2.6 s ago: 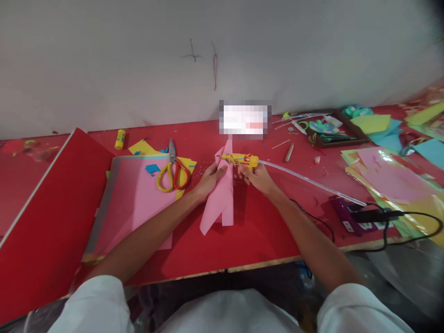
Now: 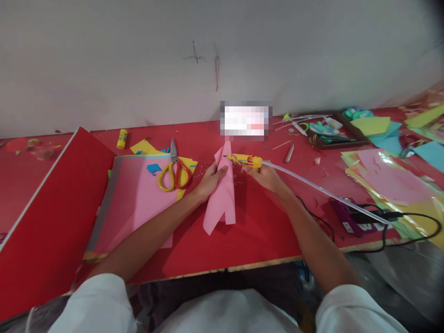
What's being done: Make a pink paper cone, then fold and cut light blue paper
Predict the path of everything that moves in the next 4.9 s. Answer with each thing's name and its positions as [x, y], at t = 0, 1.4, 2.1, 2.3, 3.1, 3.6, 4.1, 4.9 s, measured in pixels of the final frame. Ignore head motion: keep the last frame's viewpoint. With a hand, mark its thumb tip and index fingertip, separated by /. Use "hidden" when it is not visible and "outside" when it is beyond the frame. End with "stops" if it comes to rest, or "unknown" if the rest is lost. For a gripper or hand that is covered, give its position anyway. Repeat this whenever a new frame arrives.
yellow hot glue gun with glue stick: [248, 161] [248, 161] [249, 160] [249, 161] [249, 163] [250, 163] [247, 164] [256, 158]
right hand: [242, 167]/[244, 172] [241, 166]/[240, 168] [245, 165]/[243, 168] [243, 166]/[243, 169] [242, 168]/[243, 170] [242, 169]/[241, 169] [240, 170]/[240, 171] [247, 164]/[250, 165]

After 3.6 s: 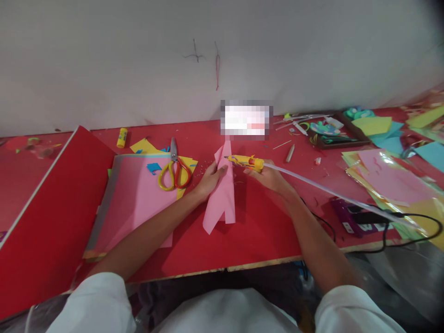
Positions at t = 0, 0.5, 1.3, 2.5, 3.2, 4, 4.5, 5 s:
pink paper cone: [223, 189] [222, 189] [223, 188] [227, 189] [230, 187] [233, 183] [228, 174] [231, 176]
left hand: [230, 165]/[229, 164] [230, 165]/[229, 163] [229, 165]/[228, 164] [240, 170]/[237, 149] [241, 167]/[243, 149] [240, 168]/[242, 145] [237, 157]/[232, 135] [230, 151]/[231, 135]
right hand: [242, 168]/[241, 168] [240, 170]/[240, 170] [247, 164]/[250, 165] [240, 155]/[241, 164] [245, 158]/[245, 164] [245, 162]/[248, 166] [242, 158]/[233, 162] [238, 168]/[220, 175]

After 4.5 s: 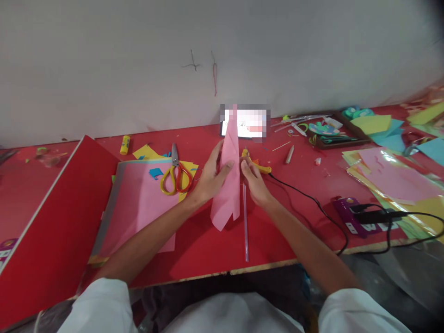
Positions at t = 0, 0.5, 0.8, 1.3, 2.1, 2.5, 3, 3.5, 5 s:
pink paper cone: [228, 178] [230, 179] [226, 182] [228, 181] [232, 181] [236, 180] [236, 179] [234, 180] [235, 187]
left hand: [235, 160]/[231, 140] [228, 155]/[229, 139] [218, 144]/[229, 140] [230, 154]/[232, 143] [230, 153]/[234, 153] [240, 170]/[235, 166] [241, 173]/[234, 170] [233, 159]/[232, 151] [233, 158]/[228, 157]
right hand: [241, 161]/[233, 165] [238, 171]/[220, 178] [236, 176]/[216, 185] [235, 174]/[221, 182] [237, 174]/[225, 176] [234, 177]/[230, 173] [242, 165]/[231, 174] [235, 171]/[232, 166] [235, 172]/[227, 181]

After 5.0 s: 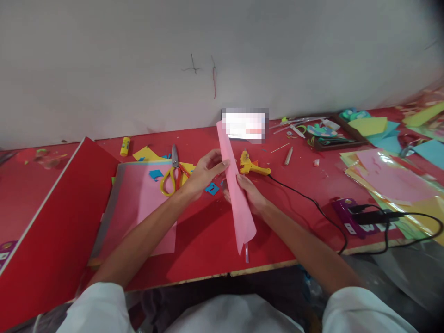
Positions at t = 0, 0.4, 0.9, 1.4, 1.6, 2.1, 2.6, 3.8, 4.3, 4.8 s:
pink paper cone: [236, 189] [235, 189] [235, 189] [202, 185] [196, 195] [210, 216] stops
left hand: [233, 159]/[228, 159] [214, 143]/[201, 166] [240, 177]/[236, 158] [220, 156]/[210, 141] [222, 169]/[211, 152] [239, 179]/[227, 186] [241, 181]/[233, 194] [237, 184]/[238, 194] [241, 181]/[236, 193] [243, 182]/[236, 194]
right hand: [235, 174]/[227, 183] [236, 172]/[220, 180] [236, 170]/[225, 182] [252, 168]/[248, 165] [259, 176]/[256, 164] [248, 173]/[251, 160] [247, 169]/[248, 162] stops

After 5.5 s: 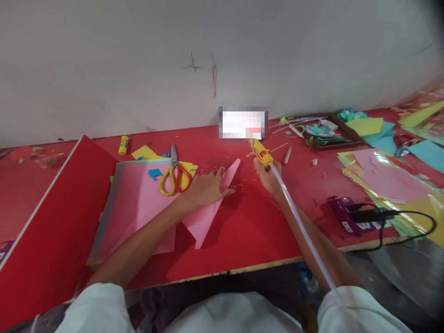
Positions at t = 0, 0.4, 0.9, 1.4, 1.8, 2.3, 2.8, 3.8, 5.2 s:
pink paper cone: [209, 209] [205, 192] [210, 201] [213, 201] [208, 193] [218, 177] [205, 190] [216, 188] [217, 189]
yellow hot glue gun with glue stick: [262, 154] [271, 151] [273, 150] [270, 150] [269, 149] [270, 150] [267, 149] [250, 157] [246, 160]
small blue paper scrap: hidden hidden [212, 177] [219, 178] [212, 157] [202, 130] stops
left hand: [234, 188]/[223, 170] [226, 175]/[218, 168] [220, 183]/[209, 181] [229, 184]/[223, 183] [205, 161]/[206, 163] [212, 182]/[223, 168] [217, 173]/[220, 161] [225, 169]/[221, 156] [225, 171]/[221, 154]
right hand: [254, 159]/[251, 157] [266, 154]/[256, 159] [275, 152]/[261, 158] [275, 150]/[259, 159] [273, 151]/[260, 159] [273, 150]/[260, 159] [271, 151]/[258, 160] [253, 158]/[245, 170] [246, 161]/[242, 174]

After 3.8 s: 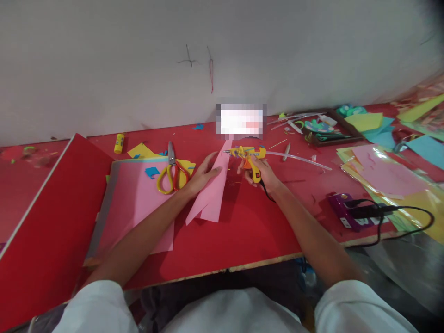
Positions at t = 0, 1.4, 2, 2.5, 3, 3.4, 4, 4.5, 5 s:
left hand: [223, 167]/[219, 153] [223, 169]/[219, 151] [224, 171]/[219, 152] [223, 170]/[219, 152] [223, 170]/[217, 153] [223, 171]/[220, 156] [224, 171]/[219, 157] [221, 167]/[217, 151] [211, 159]/[214, 155]
right hand: [251, 156]/[243, 167] [244, 159]/[240, 171] [244, 158]/[239, 170] [244, 159]/[240, 171] [247, 156]/[241, 168] [248, 155]/[243, 167] [247, 157]/[241, 168] [245, 160]/[242, 167] [246, 169]/[249, 163]

